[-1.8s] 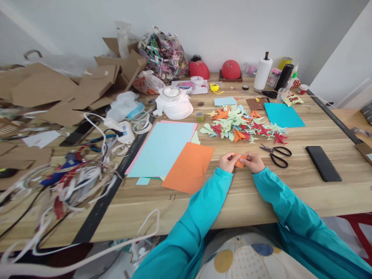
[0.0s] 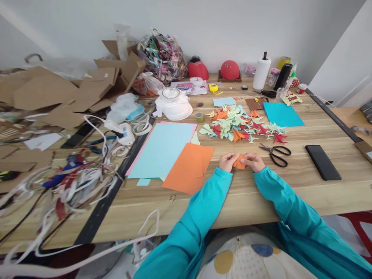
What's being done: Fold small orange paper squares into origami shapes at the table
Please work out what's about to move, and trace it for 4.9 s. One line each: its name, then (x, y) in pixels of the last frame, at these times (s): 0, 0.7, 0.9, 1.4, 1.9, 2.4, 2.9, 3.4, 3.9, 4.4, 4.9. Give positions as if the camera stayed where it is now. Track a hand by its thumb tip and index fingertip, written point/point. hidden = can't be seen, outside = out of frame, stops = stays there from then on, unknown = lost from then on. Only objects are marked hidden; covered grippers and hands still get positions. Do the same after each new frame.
small folded orange paper: (239, 163) (241, 162) (246, 161) (247, 162) (248, 164) (248, 161) stops
left hand: (240, 154)/(239, 157) (241, 155)/(238, 160) (244, 158)/(242, 161) (246, 160)/(243, 164) (247, 162)/(244, 165) (246, 161)/(244, 166) (244, 161)/(244, 165) (246, 162)/(243, 167) (246, 162)/(245, 166) (248, 161)/(245, 167) (249, 163)/(247, 169)
right hand: (241, 161)/(243, 163) (242, 157)/(244, 160) (245, 153)/(246, 157) (244, 155)/(249, 161) (245, 155)/(248, 162) (242, 158)/(243, 161) (242, 157)/(243, 162) (244, 155)/(245, 158) (246, 153)/(249, 158) (243, 156)/(246, 158) (246, 154)/(250, 159)

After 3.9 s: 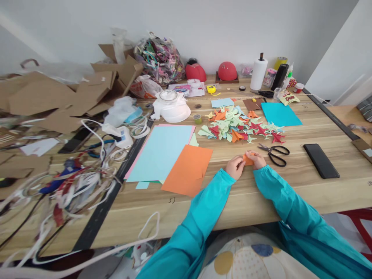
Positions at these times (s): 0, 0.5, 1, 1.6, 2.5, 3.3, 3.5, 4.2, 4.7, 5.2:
small folded orange paper: (248, 160) (247, 160) (247, 161) (249, 160) (240, 159) (239, 160) (238, 162) (240, 162) (240, 157) (241, 156)
left hand: (245, 162)/(244, 166) (246, 162)/(244, 167) (248, 163)/(246, 170) (246, 162)/(247, 167) (235, 152)/(234, 157) (239, 156)/(236, 160) (238, 155)/(236, 159) (240, 155)/(237, 160) (240, 156)/(237, 158) (243, 158)/(240, 159)
right hand: (245, 153)/(247, 158) (242, 156)/(244, 159) (244, 155)/(249, 159) (246, 152)/(252, 157) (244, 154)/(246, 158) (237, 164)/(240, 162) (237, 165)/(240, 164) (237, 165)/(240, 163) (241, 156)/(241, 158) (242, 153)/(242, 158)

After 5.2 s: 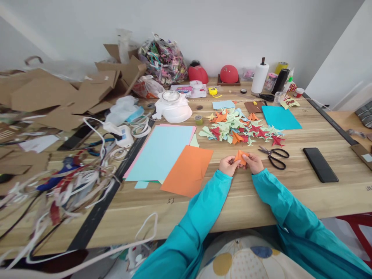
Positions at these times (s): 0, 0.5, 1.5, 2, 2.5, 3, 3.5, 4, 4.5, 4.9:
left hand: (243, 160)/(240, 160) (237, 156)/(236, 160) (242, 162)/(241, 154) (238, 158)/(237, 153) (237, 158)/(234, 149) (239, 158)/(238, 155) (239, 159)/(237, 156) (238, 158)/(236, 156) (238, 157)/(238, 156) (241, 159)/(240, 158)
right hand: (243, 155)/(242, 160) (237, 164)/(240, 165) (246, 152)/(243, 156) (240, 160)/(240, 162) (239, 162)/(242, 162) (241, 159)/(242, 159) stops

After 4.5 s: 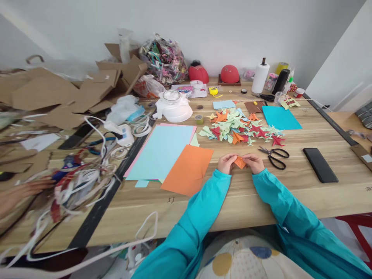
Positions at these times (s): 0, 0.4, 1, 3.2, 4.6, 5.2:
small folded orange paper: (240, 162) (241, 162) (241, 163) (245, 169) (244, 166) (240, 154)
left hand: (238, 157)/(238, 156) (242, 159)/(240, 158) (241, 160)/(240, 159) (244, 163)/(240, 170) (243, 161)/(238, 167) (240, 157)/(235, 154)
right hand: (242, 159)/(241, 158) (242, 158)/(242, 156) (242, 157)/(243, 160) (244, 158)/(244, 167) (238, 169)/(241, 169) (242, 158)/(242, 161)

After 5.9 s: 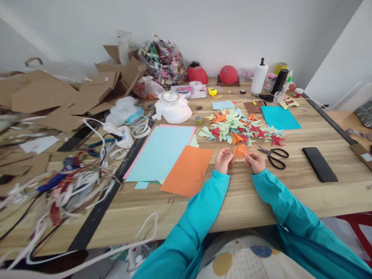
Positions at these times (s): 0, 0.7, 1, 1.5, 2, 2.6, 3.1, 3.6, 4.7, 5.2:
small folded orange paper: (242, 152) (238, 155) (238, 156) (238, 162) stops
left hand: (233, 154)/(229, 149) (238, 156)/(237, 155) (237, 157)/(237, 155) (240, 158)/(237, 156) (240, 159)/(238, 156) (238, 160)/(237, 158) (242, 161)/(238, 157) (240, 159)/(238, 158) stops
right hand: (244, 154)/(245, 156) (240, 163)/(238, 157) (244, 157)/(245, 150) (242, 159)/(239, 158) stops

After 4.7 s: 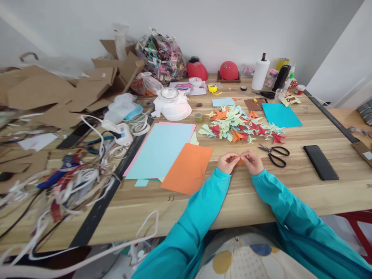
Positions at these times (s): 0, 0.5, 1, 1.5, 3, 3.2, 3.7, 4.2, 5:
small folded orange paper: (241, 161) (240, 162) (241, 161) (240, 160) (242, 155) (241, 154) stops
right hand: (241, 158)/(241, 158) (241, 159)/(241, 160) (243, 156)/(244, 160) (243, 155)/(242, 158) (247, 152)/(244, 149) (247, 152)/(244, 150) (241, 157)/(241, 154) (242, 158)/(242, 152) (243, 154)/(245, 154)

